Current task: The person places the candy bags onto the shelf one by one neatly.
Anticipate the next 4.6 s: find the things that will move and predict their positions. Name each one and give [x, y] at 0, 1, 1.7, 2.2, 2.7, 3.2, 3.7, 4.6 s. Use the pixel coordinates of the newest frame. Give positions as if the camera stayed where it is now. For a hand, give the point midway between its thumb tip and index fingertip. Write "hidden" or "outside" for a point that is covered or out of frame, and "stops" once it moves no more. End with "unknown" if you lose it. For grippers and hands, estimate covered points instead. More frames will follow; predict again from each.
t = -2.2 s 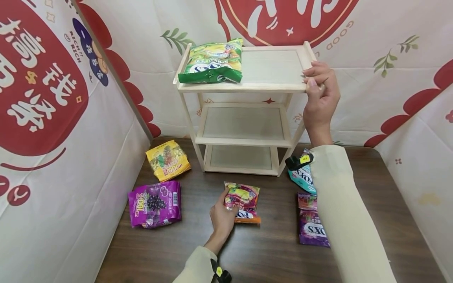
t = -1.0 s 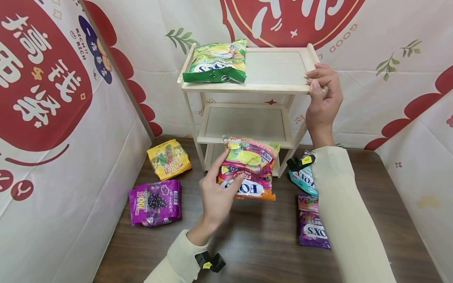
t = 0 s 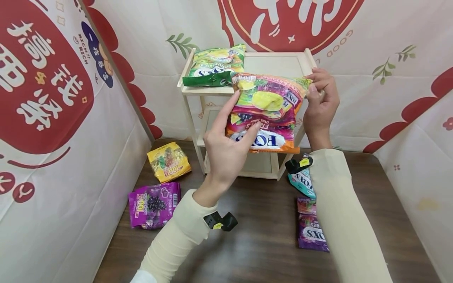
pink and orange Fox's Fruits candy bag: [268, 112] [278, 75] [282, 75] [284, 80] [281, 84] [280, 83] [280, 76] [277, 68]
left hand: [257, 107] [271, 64] [277, 57] [288, 59] [304, 98] [302, 101] [301, 92] [297, 82]

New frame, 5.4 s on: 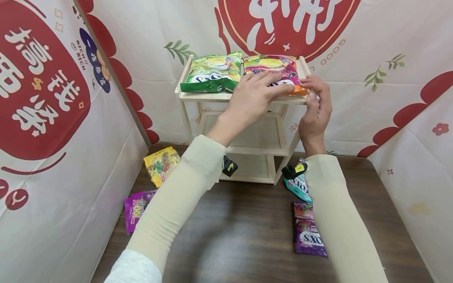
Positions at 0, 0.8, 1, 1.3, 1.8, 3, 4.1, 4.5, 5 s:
purple Lot 100 gummy bag: [140, 209] [140, 209] [140, 209] [140, 209] [140, 209] [140, 209] [153, 210] [158, 211] [172, 210]
left hand: [293, 92] [291, 94] [290, 94] [289, 100] [272, 136] [204, 200] [181, 199] [188, 200] [202, 199]

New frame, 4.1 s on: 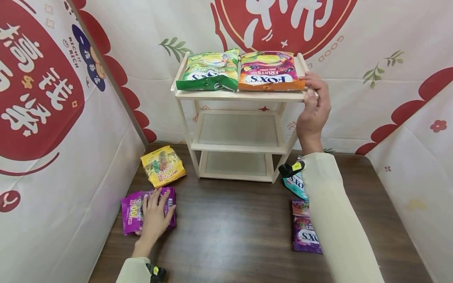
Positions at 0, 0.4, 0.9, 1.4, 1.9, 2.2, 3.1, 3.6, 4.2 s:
purple Lot 100 gummy bag: [149, 211] [153, 212] [168, 211] [173, 211] [176, 215] [183, 216] [196, 222] [203, 225] [203, 225]
left hand: [179, 199] [186, 200] [200, 198] [176, 194] [178, 198] [182, 200] [192, 209] [198, 213] [199, 215]

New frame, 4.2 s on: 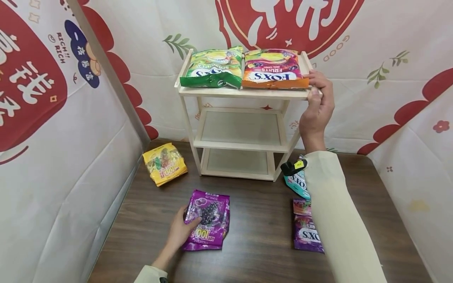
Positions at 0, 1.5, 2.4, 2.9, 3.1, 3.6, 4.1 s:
purple Lot 100 gummy bag: [207, 220] [210, 217] [211, 205] [214, 187] [214, 179] [220, 160] [222, 149]
left hand: [201, 211] [202, 209] [202, 196] [203, 178] [202, 171] [208, 151] [211, 140]

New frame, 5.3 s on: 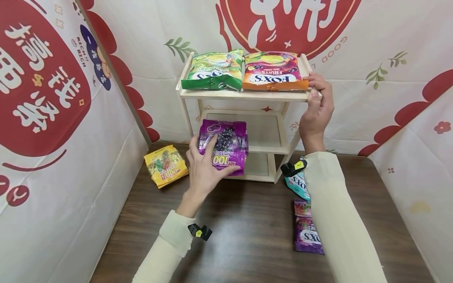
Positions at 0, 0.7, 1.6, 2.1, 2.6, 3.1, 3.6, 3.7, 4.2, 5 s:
purple Lot 100 gummy bag: [223, 147] [223, 147] [221, 138] [221, 131] [222, 129] [222, 129] [222, 128] [222, 127] [222, 123] [222, 122]
left hand: [234, 150] [234, 159] [235, 150] [235, 140] [237, 138] [237, 154] [236, 153] [236, 152] stops

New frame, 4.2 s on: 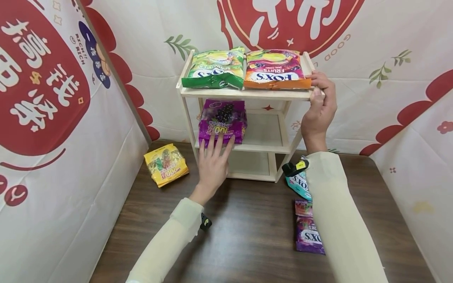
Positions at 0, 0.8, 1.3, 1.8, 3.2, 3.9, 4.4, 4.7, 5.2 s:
left hand: [236, 146] [237, 148] [234, 159] [219, 170] [184, 171] [186, 173] [185, 176] stops

